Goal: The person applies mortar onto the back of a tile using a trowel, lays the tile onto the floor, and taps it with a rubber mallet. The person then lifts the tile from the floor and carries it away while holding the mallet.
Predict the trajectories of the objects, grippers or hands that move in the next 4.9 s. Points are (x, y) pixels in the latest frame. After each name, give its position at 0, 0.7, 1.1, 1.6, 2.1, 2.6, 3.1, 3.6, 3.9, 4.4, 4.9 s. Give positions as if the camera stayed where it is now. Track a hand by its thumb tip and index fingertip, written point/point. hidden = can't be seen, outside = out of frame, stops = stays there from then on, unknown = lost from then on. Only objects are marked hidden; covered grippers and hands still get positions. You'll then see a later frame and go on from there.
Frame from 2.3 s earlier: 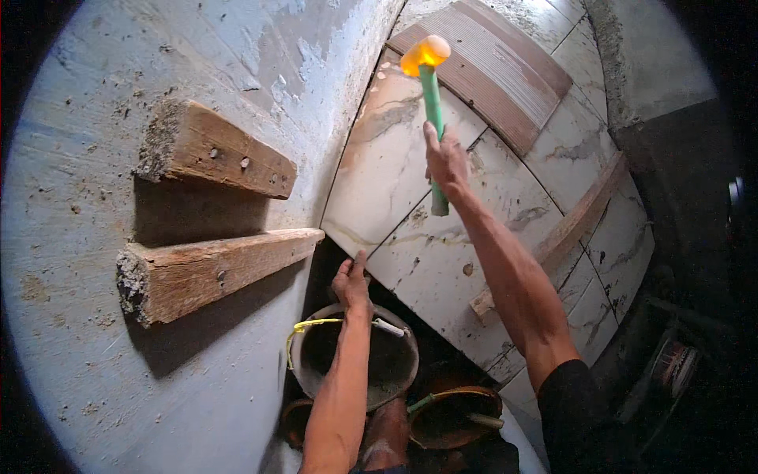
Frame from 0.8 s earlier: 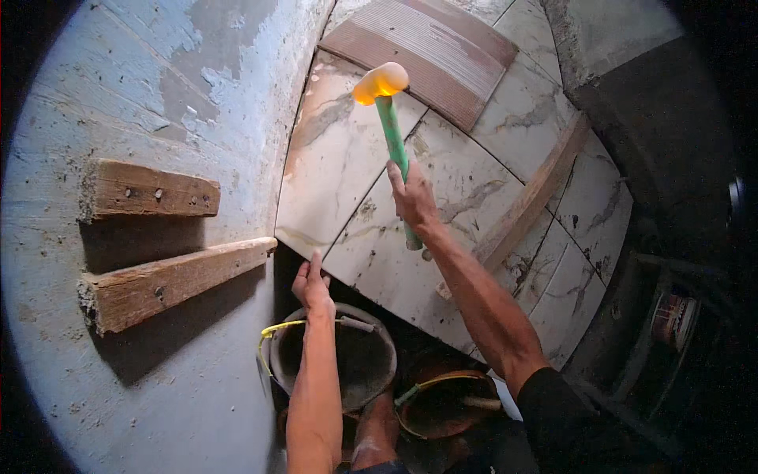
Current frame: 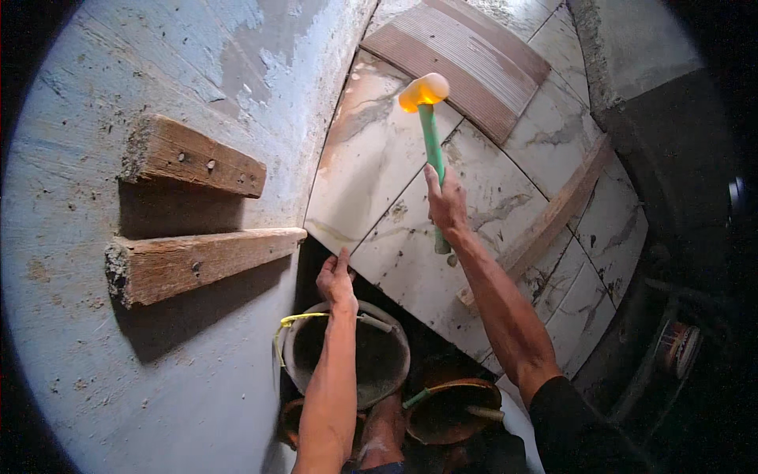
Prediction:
rubber mallet with yellow head and green handle: (431, 140) (404, 124) (419, 136) (431, 161) (423, 177) (412, 188) (410, 196) (382, 143) (387, 136) (384, 160) (397, 125)
right hand: (429, 168)/(434, 181) (405, 141)/(413, 158) (417, 165)/(422, 181) (428, 191)/(432, 208) (428, 207)/(436, 219) (421, 223)/(432, 234) (419, 226)/(426, 241) (394, 176)/(409, 188) (391, 169)/(405, 185) (393, 192)/(408, 205) (402, 156)/(410, 173)

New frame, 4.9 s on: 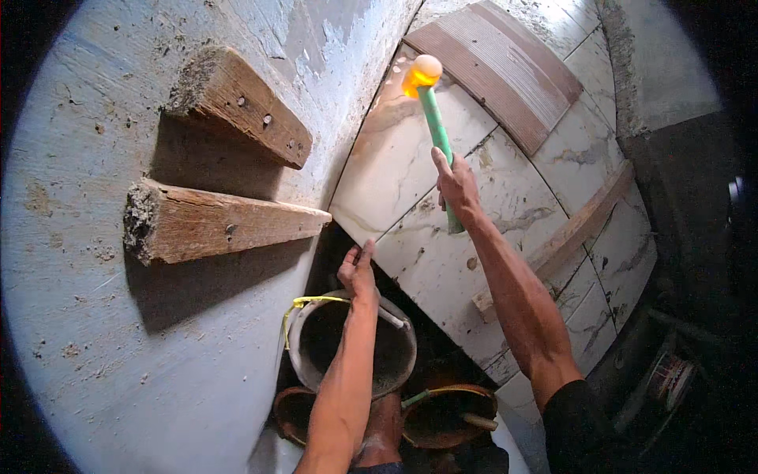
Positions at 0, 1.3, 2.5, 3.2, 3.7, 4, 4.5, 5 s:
rubber mallet with yellow head and green handle: (435, 122) (444, 168) (435, 170) (437, 163) (471, 169) (479, 212) (440, 178) (455, 154)
right hand: (437, 153)/(441, 171) (445, 196)/(450, 213) (439, 211)/(450, 215) (442, 205)/(458, 205) (474, 215)/(482, 214) (481, 263)/(485, 262) (441, 226)/(452, 233) (451, 191)/(460, 200)

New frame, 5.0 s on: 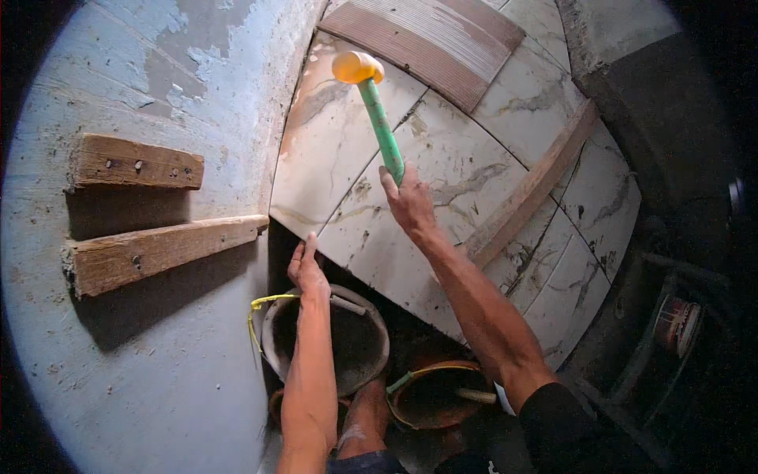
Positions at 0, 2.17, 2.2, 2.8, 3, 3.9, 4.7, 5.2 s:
rubber mallet with yellow head and green handle: (383, 128) (343, 96) (343, 95) (348, 98) (343, 89) (358, 102) (375, 112) (398, 114)
left hand: (312, 237)/(308, 237) (351, 165)/(332, 106) (351, 164)/(331, 107) (349, 161)/(332, 106) (351, 165)/(332, 106) (353, 172)/(330, 107) (361, 177)/(331, 106) (349, 169)/(333, 108)
right hand: (384, 167)/(399, 174) (353, 140)/(372, 143) (353, 139)/(371, 143) (356, 138)/(374, 140) (352, 131)/(371, 133) (362, 139)/(379, 141) (384, 158)/(403, 161) (404, 161)/(419, 168)

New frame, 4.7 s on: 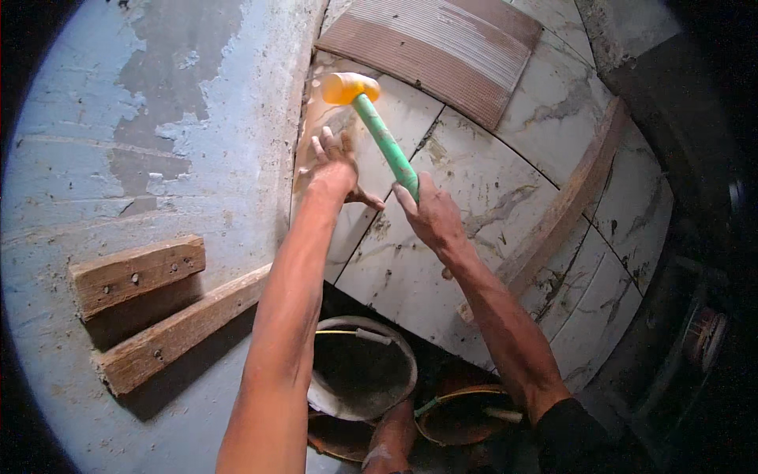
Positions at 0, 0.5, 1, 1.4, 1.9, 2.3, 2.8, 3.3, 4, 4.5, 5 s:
rubber mallet with yellow head and green handle: (386, 142) (412, 142) (418, 145) (419, 140) (435, 129) (427, 145) (428, 145) (420, 134) (376, 102) (387, 113) (413, 135)
left hand: (379, 211)/(341, 134) (367, 200)/(344, 135) (377, 205)/(340, 131) (391, 186)/(356, 116) (392, 190)/(355, 114) unknown
right hand: (401, 194)/(422, 194) (423, 197)/(440, 200) (426, 193)/(445, 197) (427, 188)/(446, 191) (444, 179)/(451, 193) (434, 184)/(438, 200) (438, 183)/(439, 201) (432, 171)/(434, 194) (394, 134)/(400, 154) (405, 148)/(410, 166) (427, 174)/(432, 192)

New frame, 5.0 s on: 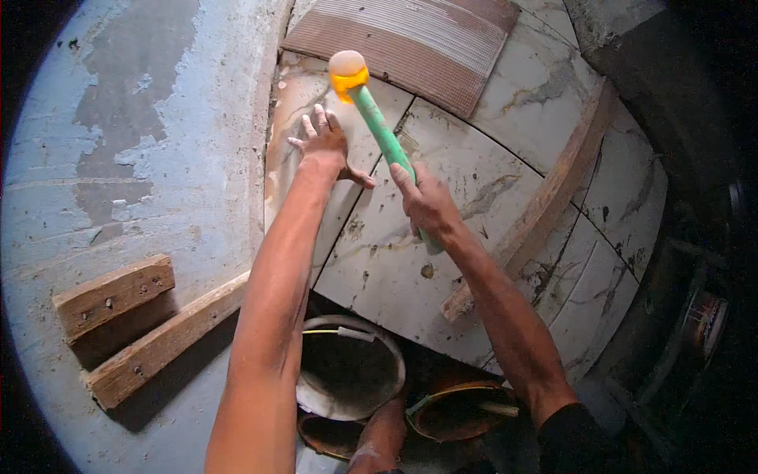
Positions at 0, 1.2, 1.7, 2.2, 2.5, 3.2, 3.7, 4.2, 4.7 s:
rubber mallet with yellow head and green handle: (380, 130) (404, 166) (362, 190) (390, 184) (382, 214) (342, 189) (316, 171) (321, 172) (341, 177)
left hand: (365, 184)/(326, 114) (360, 197)/(303, 132) (354, 219)/(309, 170) (338, 236)/(298, 218) (314, 281)/(320, 279) (318, 272)/(320, 269) stops
right hand: (397, 171)/(405, 189) (406, 233)/(415, 239) (380, 247)/(400, 239) (400, 244)/(414, 239) (407, 265)/(427, 260) (364, 232)/(387, 235) (334, 203)/(362, 202) (341, 209)/(368, 205) (362, 217)/(384, 215)

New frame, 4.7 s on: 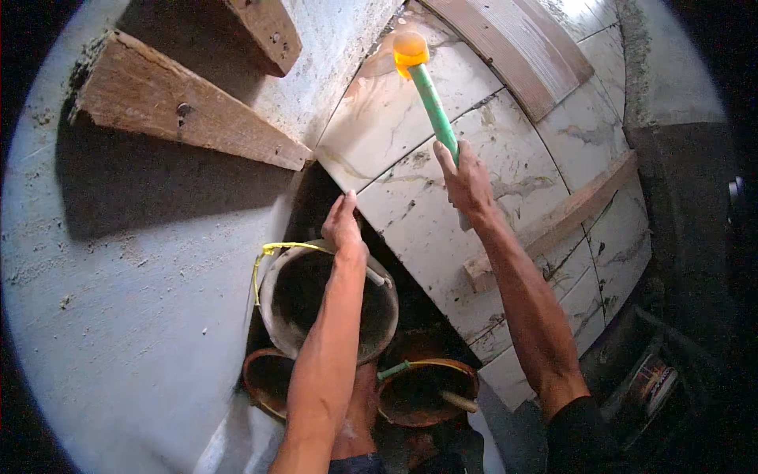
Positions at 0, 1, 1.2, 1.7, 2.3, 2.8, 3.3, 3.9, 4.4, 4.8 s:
rubber mallet with yellow head and green handle: (434, 109) (443, 109) (437, 104) (444, 109) (450, 98) (445, 86) (460, 93) (449, 97) (464, 133) (434, 131)
right hand: (439, 148)/(450, 159) (443, 155)/(461, 160) (440, 153)/(458, 158) (451, 155)/(467, 157) (453, 133)/(464, 141) (446, 120)/(458, 132) (455, 126)/(454, 147) (448, 132)/(454, 145) (464, 173)/(467, 191) (438, 171)/(441, 189)

